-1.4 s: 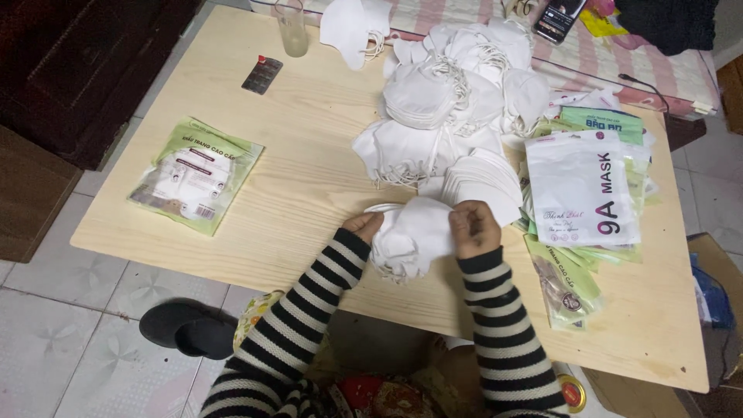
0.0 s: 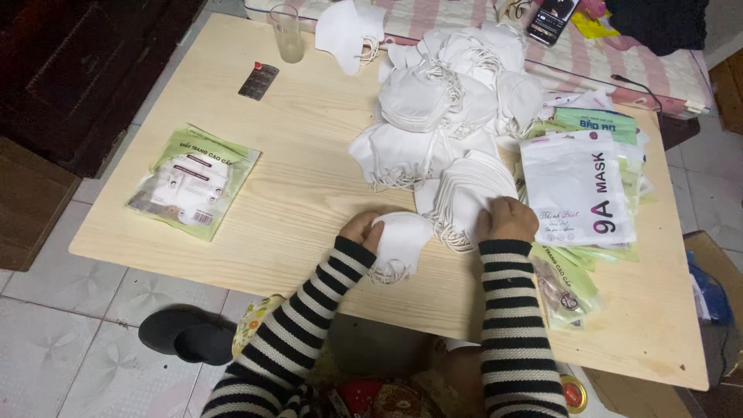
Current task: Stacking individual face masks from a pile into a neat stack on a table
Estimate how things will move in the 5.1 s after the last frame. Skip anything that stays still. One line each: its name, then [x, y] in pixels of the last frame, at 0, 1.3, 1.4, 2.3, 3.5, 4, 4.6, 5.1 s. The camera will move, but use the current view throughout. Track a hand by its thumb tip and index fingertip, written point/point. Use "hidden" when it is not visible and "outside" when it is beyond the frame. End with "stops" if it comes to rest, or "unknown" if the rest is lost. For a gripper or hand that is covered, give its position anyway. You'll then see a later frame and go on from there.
white face mask: [477, 207] [405, 241] [405, 240] hidden hidden hidden hidden hidden
white face mask: hidden [476, 207] [476, 206] [411, 241] [403, 239] [402, 238] hidden hidden
white face mask: hidden hidden hidden [482, 201] [477, 205] [470, 216] [407, 240] [418, 230]
right hand: [484, 211]/[494, 205] [480, 218]/[508, 194] [479, 218]/[505, 194] [431, 230]/[436, 226] [488, 213]/[502, 206] [495, 202]/[505, 198] [429, 226]/[433, 219] [453, 211]/[457, 207]

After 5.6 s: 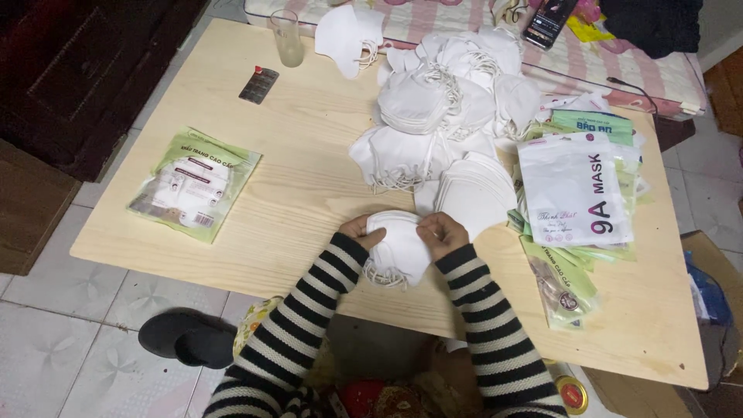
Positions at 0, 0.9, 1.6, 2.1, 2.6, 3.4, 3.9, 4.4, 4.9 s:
white face mask: [478, 200] [469, 204] [401, 237] [398, 234] [398, 232] hidden hidden hidden hidden
white face mask: hidden hidden [473, 198] [473, 198] [470, 199] [407, 237] stops
left hand: [388, 228]/[385, 219] [376, 225]/[387, 225] [381, 222]/[381, 221] [374, 221]/[377, 216] [372, 212]/[381, 208] [384, 218]/[389, 219] [376, 217]/[384, 217] stops
right hand: [419, 226]/[422, 221] [482, 217]/[498, 211] [419, 224]/[424, 222] [472, 218]/[496, 193] [498, 197]/[503, 196] [427, 221]/[430, 218] [472, 218]/[498, 191] stops

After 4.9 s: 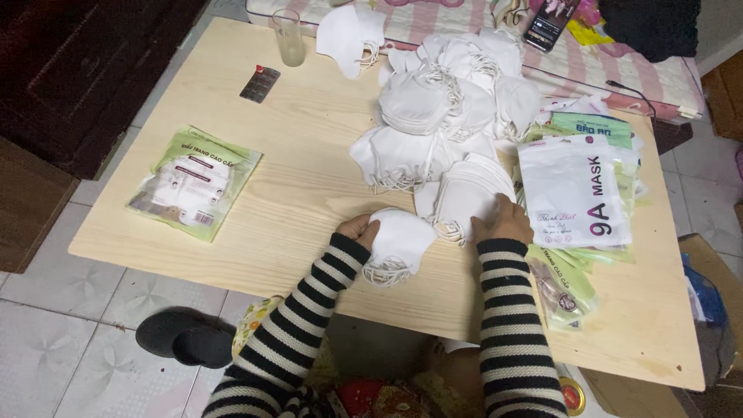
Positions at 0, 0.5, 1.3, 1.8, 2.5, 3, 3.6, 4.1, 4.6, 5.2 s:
white face mask: [469, 200] [467, 201] [405, 239] [402, 238] [402, 238] hidden hidden hidden hidden hidden
white face mask: hidden hidden [472, 194] [472, 194] [468, 201] [408, 234] [398, 240] [410, 240] [401, 239] [403, 237]
left hand: [378, 215]/[385, 217] [377, 217]/[383, 217] [383, 220]/[385, 219] [380, 222]/[383, 214] [377, 230]/[386, 220] [375, 211]/[383, 214] [373, 214]/[380, 219] [368, 213]/[376, 218] [379, 223]/[381, 218] [376, 230]/[384, 221]
right hand: [475, 221]/[500, 197] [486, 211]/[494, 201] [427, 223]/[432, 220] [474, 221]/[498, 199] [490, 201]/[495, 200] [437, 223]/[441, 212] [426, 234]/[435, 220] [445, 234]/[447, 229] [438, 225]/[446, 219] [474, 217]/[500, 190]

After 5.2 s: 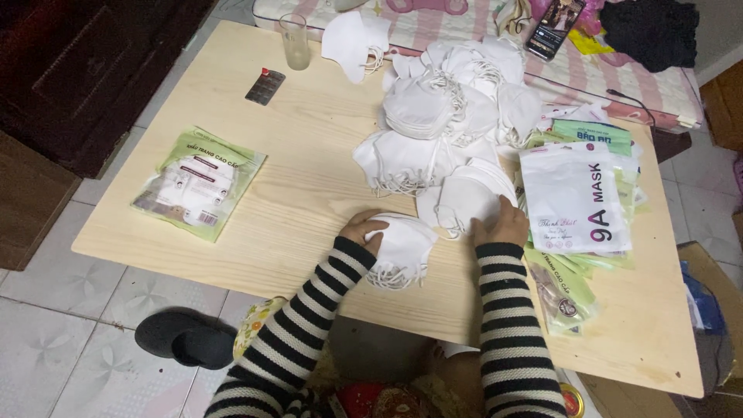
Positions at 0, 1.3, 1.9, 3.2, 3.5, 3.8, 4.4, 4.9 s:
white face mask: [469, 201] [408, 238] [406, 237] hidden hidden hidden hidden hidden
white face mask: hidden [471, 196] [469, 200] [407, 245] [414, 239] [413, 237] [405, 239] [403, 237]
white face mask: hidden hidden hidden hidden hidden [449, 208] [454, 223] [463, 210]
left hand: [378, 233]/[387, 224] [382, 223]/[385, 220] [376, 215]/[386, 211] [385, 217]/[391, 222] [380, 218]/[386, 220] [378, 212]/[386, 215] [380, 217]/[387, 218] [380, 229]/[386, 214]
right hand: [476, 222]/[502, 195] [475, 215]/[502, 187] [499, 202]/[504, 199] [435, 230]/[438, 225] [452, 221]/[455, 216] [450, 222]/[453, 219] [460, 233]/[481, 214] [492, 208]/[496, 205]

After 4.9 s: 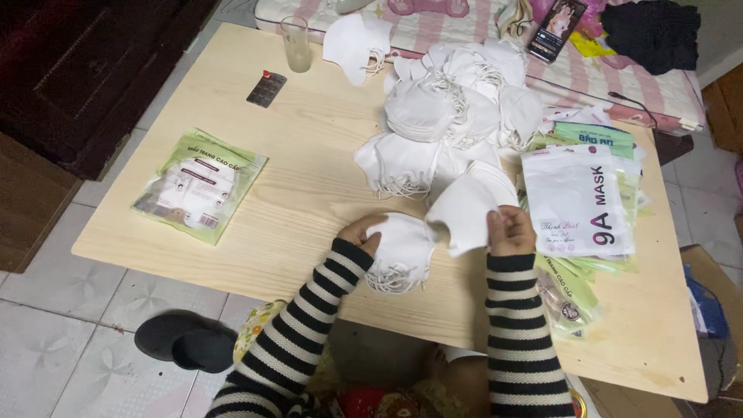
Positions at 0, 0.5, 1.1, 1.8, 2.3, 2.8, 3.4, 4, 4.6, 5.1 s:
stack of white face masks: [401, 250] [399, 251] [390, 263] [470, 213] [478, 205] stops
white face mask: [463, 214] [402, 241] [350, 200] [406, 240] [420, 253] [415, 248] [403, 260] [421, 257] [414, 251] [405, 259]
white face mask: hidden hidden hidden hidden [473, 212] [474, 225] [412, 258] [424, 254] [417, 248] hidden
white face mask: hidden hidden hidden hidden hidden hidden [479, 215] [479, 215] [478, 227] [412, 258]
left hand: [379, 233]/[385, 218] [385, 228]/[382, 218] [328, 195]/[333, 199] [387, 221]/[392, 222] [405, 231]/[411, 228] [390, 233]/[396, 228] [390, 235]/[398, 232] [402, 235]/[403, 229] [396, 231]/[398, 223] [395, 230]/[398, 224]
right hand: [492, 212]/[497, 209] [431, 223]/[435, 216] [392, 259]/[406, 225] [474, 220]/[501, 193] [476, 217]/[491, 197] [496, 218]/[503, 214] [420, 240]/[426, 235] [476, 219]/[505, 203] [506, 220]/[508, 218] [425, 240]/[428, 234]

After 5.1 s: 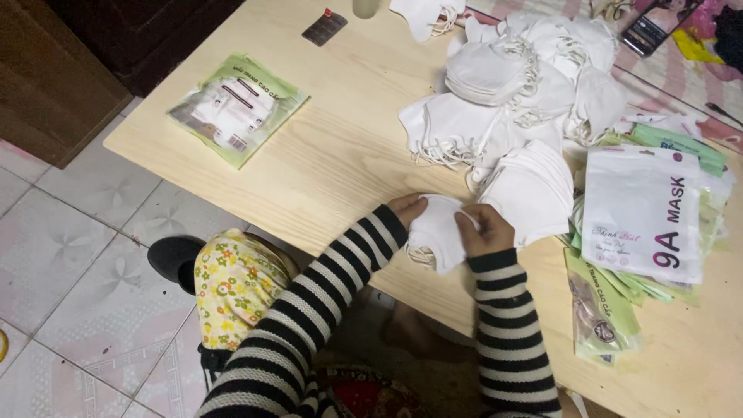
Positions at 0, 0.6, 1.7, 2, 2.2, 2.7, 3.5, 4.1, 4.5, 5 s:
white face mask: [525, 200] [525, 200] [451, 234] [441, 235] [448, 232] [448, 232] hidden hidden hidden hidden
white face mask: hidden hidden [531, 203] [531, 203] [531, 203] [505, 213] [454, 235] [443, 232] [448, 221] [450, 208]
right hand: [460, 213]/[465, 207] [511, 207]/[565, 184] [475, 217]/[479, 211] [465, 215]/[467, 214] [513, 206]/[524, 201] [531, 208]/[542, 209] [482, 216]/[492, 207] [454, 216]/[467, 202] [481, 202]/[487, 199] [497, 193]/[500, 194]

